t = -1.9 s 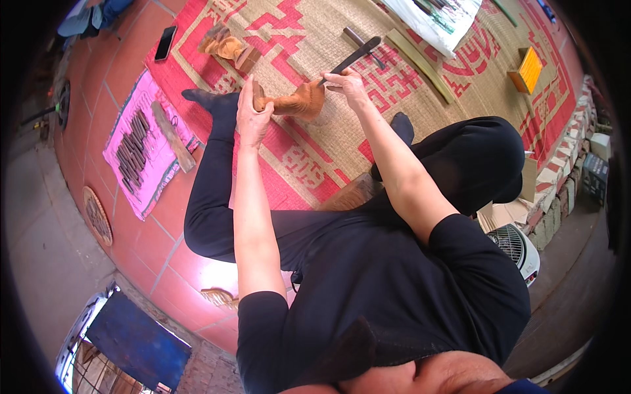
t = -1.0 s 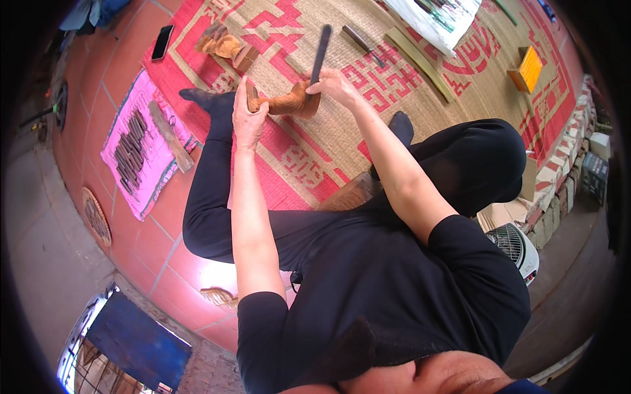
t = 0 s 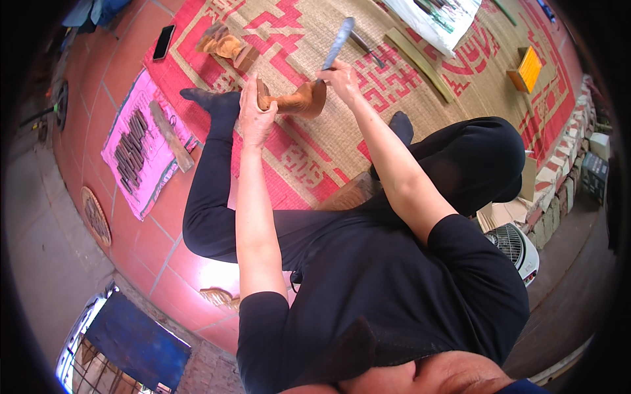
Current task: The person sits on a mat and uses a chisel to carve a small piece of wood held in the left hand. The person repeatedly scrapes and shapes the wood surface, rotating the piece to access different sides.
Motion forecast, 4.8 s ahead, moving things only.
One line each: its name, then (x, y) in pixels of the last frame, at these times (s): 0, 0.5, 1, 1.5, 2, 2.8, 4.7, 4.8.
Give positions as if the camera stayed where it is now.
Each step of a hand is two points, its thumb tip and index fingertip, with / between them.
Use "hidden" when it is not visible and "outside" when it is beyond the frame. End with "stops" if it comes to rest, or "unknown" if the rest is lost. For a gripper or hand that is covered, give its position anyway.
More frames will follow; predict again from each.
carved wooden figurine: (293, 100) (299, 103) (311, 117) (302, 125) (294, 129) (292, 124) (286, 111) (286, 111)
long flat dark steel chisel: (335, 47) (350, 52) (356, 74) (336, 79) (333, 79) (340, 85) stops
left hand: (274, 102)/(254, 73) (282, 107)/(266, 76) (312, 142)/(307, 116) (302, 148)/(280, 122) (333, 154)/(324, 125) (322, 148)/(314, 117) (314, 144)/(307, 115) (314, 144)/(308, 115)
right hand: (317, 75)/(318, 71) (327, 70)/(330, 70) (332, 86)/(336, 85) (316, 94)/(315, 91) (313, 95)/(312, 91) (320, 95)/(321, 93) (315, 92)/(318, 92) (315, 92)/(317, 92)

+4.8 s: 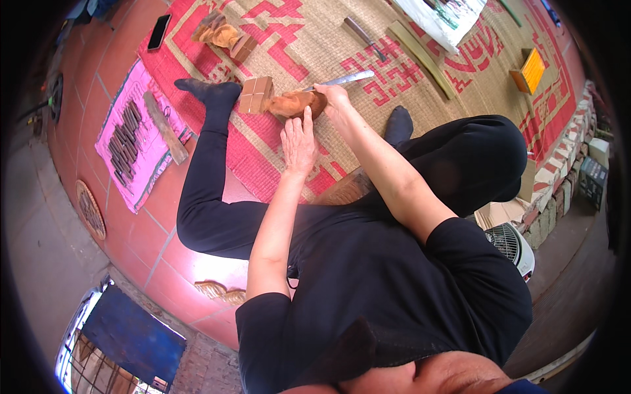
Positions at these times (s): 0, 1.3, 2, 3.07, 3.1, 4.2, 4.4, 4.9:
left hand: (311, 137)/(306, 107) (303, 129)/(309, 101) (305, 137)/(307, 108) (303, 138)/(299, 108) (303, 137)/(298, 107) (309, 127)/(301, 99) (305, 129)/(296, 118) (286, 109)/(240, 100)

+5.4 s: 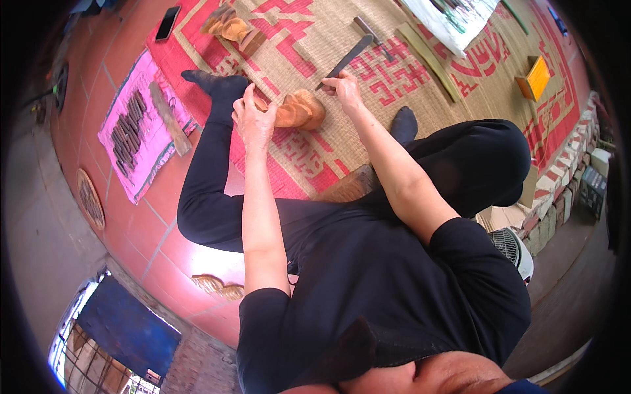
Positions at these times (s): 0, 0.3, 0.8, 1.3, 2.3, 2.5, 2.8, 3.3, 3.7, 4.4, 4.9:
long flat dark steel chisel: (344, 62) (334, 57) (326, 73) (323, 74) (313, 74) (327, 61) (324, 75) (318, 79) (321, 76) (336, 70) (324, 73)
left hand: (275, 104)/(252, 85) (283, 102)/(258, 82) (287, 100)/(261, 77) (292, 99)/(269, 77) (285, 96)/(262, 75) unknown
right hand: (322, 80)/(325, 78) (318, 82)/(319, 78) (308, 102)/(309, 97) (307, 102)/(308, 95) (304, 94)/(307, 89) (309, 87)/(312, 84) (305, 104)/(308, 99) (307, 109)/(305, 103) (307, 101)/(305, 97) (313, 92)/(312, 87) (310, 95)/(310, 90)

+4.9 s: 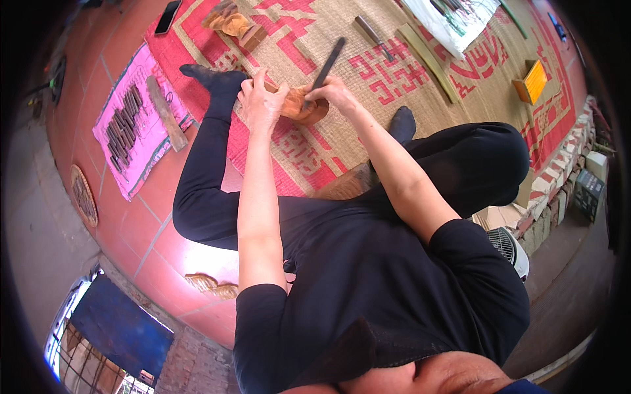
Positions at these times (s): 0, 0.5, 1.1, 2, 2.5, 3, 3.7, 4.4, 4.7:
long flat dark steel chisel: (325, 70) (320, 69) (329, 64) (336, 63) (346, 61) (337, 62) (338, 68) (331, 69) (341, 68)
left hand: (287, 87)/(265, 70) (288, 85)/(266, 68) (289, 85)/(267, 68) (291, 84)/(267, 69) (290, 84)/(265, 71) (297, 87)/(272, 73) (300, 96)/(275, 80) (292, 102)/(269, 86) (292, 102)/(269, 86)
right hand: (310, 92)/(310, 87) (311, 91)/(309, 86) (313, 88)/(314, 84) (320, 82)/(320, 79) (323, 78)/(324, 75) (319, 83)/(320, 80) (318, 86)/(320, 83) stops

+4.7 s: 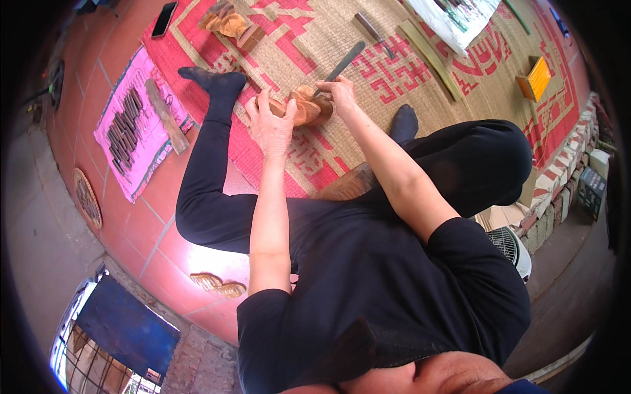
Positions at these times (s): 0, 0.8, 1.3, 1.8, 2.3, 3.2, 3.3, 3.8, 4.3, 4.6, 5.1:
long flat dark steel chisel: (340, 67) (342, 76) (345, 66) (357, 70) (359, 72) (339, 64) (336, 63) (340, 64) (350, 58) stops
left hand: (292, 103)/(268, 88) (304, 140)/(280, 117) (302, 137)/(275, 116) (300, 114)/(264, 85) (307, 105)/(270, 85) (293, 91)/(255, 85) (293, 91)/(256, 86) stops
right hand: (315, 86)/(319, 84) (322, 88)/(327, 87) (319, 84)/(324, 83) (325, 79)/(332, 80) (328, 83)/(327, 83) (313, 88)/(316, 84) (313, 88)/(318, 85) (315, 85)/(318, 85) (319, 78)/(320, 80) stops

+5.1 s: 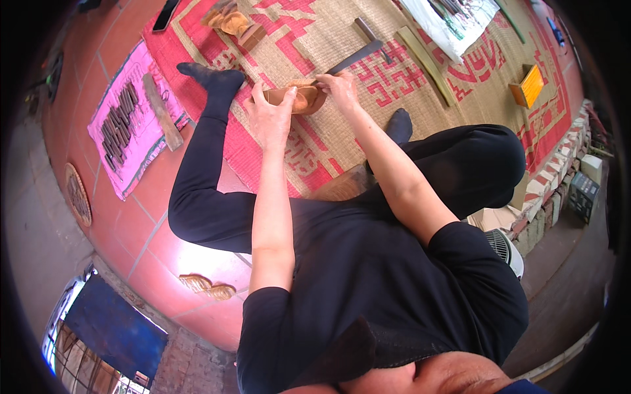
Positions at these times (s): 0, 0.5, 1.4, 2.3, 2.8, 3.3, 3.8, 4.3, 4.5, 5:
carved wooden figurine: (297, 98) (297, 98) (293, 97) (289, 96) (285, 97) (284, 98) (285, 96) stops
left hand: (297, 92)/(258, 84) (297, 93)/(259, 84) (289, 90)/(254, 83) (279, 88)/(249, 85) (263, 89)/(242, 90) (262, 91)/(241, 91) (262, 90)/(243, 88) (263, 93)/(242, 91) (265, 93)/(242, 90) (271, 95)/(247, 91)

